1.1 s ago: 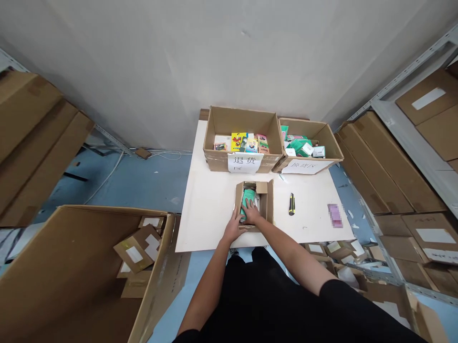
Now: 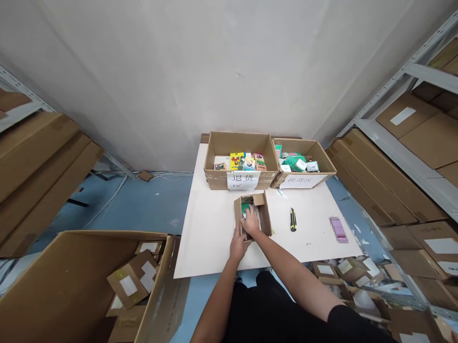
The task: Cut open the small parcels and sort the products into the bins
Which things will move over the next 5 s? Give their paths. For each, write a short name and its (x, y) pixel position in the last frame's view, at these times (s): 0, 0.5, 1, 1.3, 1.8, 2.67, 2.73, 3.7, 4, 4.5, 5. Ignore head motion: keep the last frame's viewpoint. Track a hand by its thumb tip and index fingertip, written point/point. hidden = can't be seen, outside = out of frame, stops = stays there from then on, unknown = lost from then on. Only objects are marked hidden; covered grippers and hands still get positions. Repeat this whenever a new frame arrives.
small open cardboard parcel with plastic padding: (253, 216) (248, 217) (235, 216) (225, 215) (218, 222) stops
green product carton: (247, 210) (245, 209) (249, 206) (260, 210) (261, 216) stops
white cylindrical bottle: hidden hidden hidden hidden hidden (262, 217) (261, 216) (283, 195) (289, 194) (301, 191) (306, 190)
left hand: (248, 243)/(247, 243) (243, 243)/(243, 243) (226, 241)/(227, 239) (214, 241)/(214, 240) (212, 240)/(210, 226) (255, 223)/(257, 209) (256, 226)/(257, 210) (262, 220)/(254, 202) (294, 198)/(277, 177) (314, 187)/(287, 165) (315, 184)/(280, 164)
right hand: (243, 218)/(245, 212) (245, 218)/(245, 210) (255, 207)/(256, 197) (263, 211)/(262, 200) (265, 216)/(270, 206) (262, 220)/(262, 214) (261, 220)/(262, 214) (286, 192)/(285, 184) (289, 188)/(287, 181) (306, 208)/(299, 175) (314, 212)/(305, 176)

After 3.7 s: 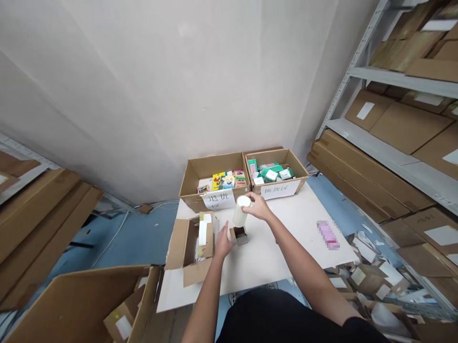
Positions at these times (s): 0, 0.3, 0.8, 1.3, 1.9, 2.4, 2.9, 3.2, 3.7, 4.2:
white cylindrical bottle: (241, 212) (246, 210) (253, 205) (256, 203) (260, 201) (250, 199) (236, 203) (233, 204) (234, 217) (234, 225)
left hand: (238, 238)/(228, 220) (251, 212)/(233, 195) (259, 200)/(238, 183) (259, 197)/(232, 183) (263, 197)/(238, 180) (254, 197)/(230, 178) (238, 196)/(220, 178) (234, 198)/(220, 181) (236, 213)/(230, 198) (237, 227)/(234, 211)
right hand: (243, 208)/(244, 200) (243, 204)/(244, 197) (257, 222)/(256, 189) (262, 225)/(259, 190) (260, 221)/(266, 188) (247, 221)/(259, 187) (236, 219)/(250, 190) (232, 221)/(245, 192) (246, 234)/(252, 224) (248, 233)/(247, 239)

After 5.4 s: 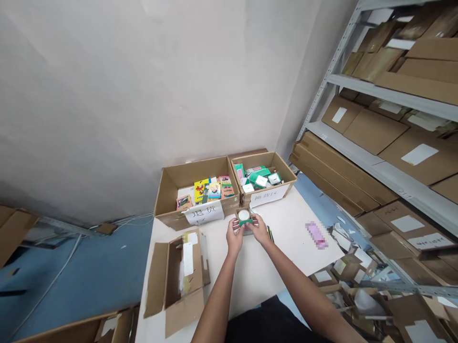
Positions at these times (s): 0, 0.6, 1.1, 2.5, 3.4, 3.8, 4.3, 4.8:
small open cardboard parcel with plastic padding: (180, 274) (180, 274) (180, 274) (207, 260) outside outside hidden hidden
green product carton: (245, 224) (274, 164) (275, 171) stops
white cylindrical bottle: (244, 216) (284, 154) hidden hidden hidden hidden hidden hidden
left hand: (244, 224)/(237, 219) (275, 156)/(274, 149) (258, 181)/(256, 172) (201, 301)/(208, 297) outside outside outside (333, 277)/(340, 258)
right hand: (248, 223)/(248, 217) (288, 157)/(289, 147) (277, 184)/(275, 172) (223, 290)/(219, 272) outside outside outside (356, 275)/(352, 254)

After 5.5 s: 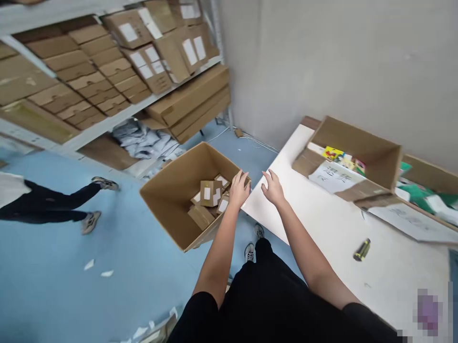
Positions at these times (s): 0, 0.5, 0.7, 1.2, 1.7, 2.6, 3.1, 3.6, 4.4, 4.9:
small taped parcel with white label: (223, 205) (223, 205) (223, 205) (223, 205) (222, 204) (233, 209) (217, 201) (204, 179) (319, 213) (312, 209)
left hand: (247, 184)/(248, 172) (204, 187)/(199, 177) (198, 193)/(193, 183) (187, 200)/(184, 192) (206, 205)/(202, 202) unknown
right hand: (263, 184)/(261, 171) (224, 175)/(218, 165) (218, 178)/(212, 169) (204, 185)/(201, 178) (218, 194)/(216, 188) (229, 201)/(228, 193) (216, 196)/(210, 190) (209, 181)/(209, 173) (329, 235)/(338, 226) (354, 243)/(360, 233)

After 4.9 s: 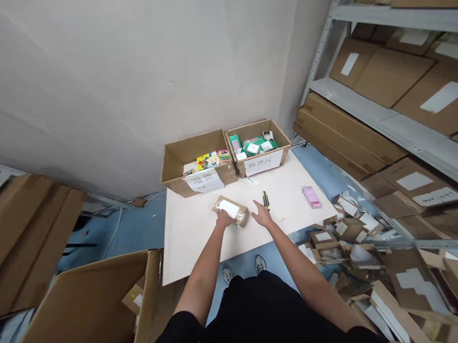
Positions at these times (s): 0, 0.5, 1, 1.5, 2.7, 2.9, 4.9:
black and yellow utility knife: (266, 201) (267, 201) (256, 196) (225, 205) (259, 222) (265, 219) (248, 214)
left hand: (237, 220)/(223, 208) (229, 228)/(223, 208) (231, 228)/(226, 209) (232, 228)/(227, 207) (242, 217)/(235, 210) (241, 216)/(239, 205) (231, 223)/(228, 212)
right hand: (254, 213)/(253, 201) (268, 206)/(271, 202) (254, 201)/(257, 195) (228, 210)/(225, 202) (258, 218)/(263, 215) (261, 214)/(265, 217) (241, 214)/(247, 213)

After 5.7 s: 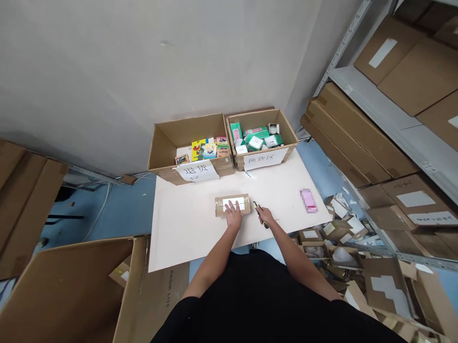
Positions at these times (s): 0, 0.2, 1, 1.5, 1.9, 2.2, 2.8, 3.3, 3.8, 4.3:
small taped parcel with white label: (233, 205) (233, 205) (239, 215) (225, 214) (214, 213) (200, 219) (206, 216) (204, 217) (206, 218) (212, 214)
black and yellow utility knife: (260, 214) (259, 211) (250, 213) (246, 214) (229, 214) (211, 223) (206, 207) (203, 209) (217, 235) (235, 232)
left hand: (243, 214)/(236, 201) (244, 213)/(237, 201) (245, 224)/(239, 214) unknown

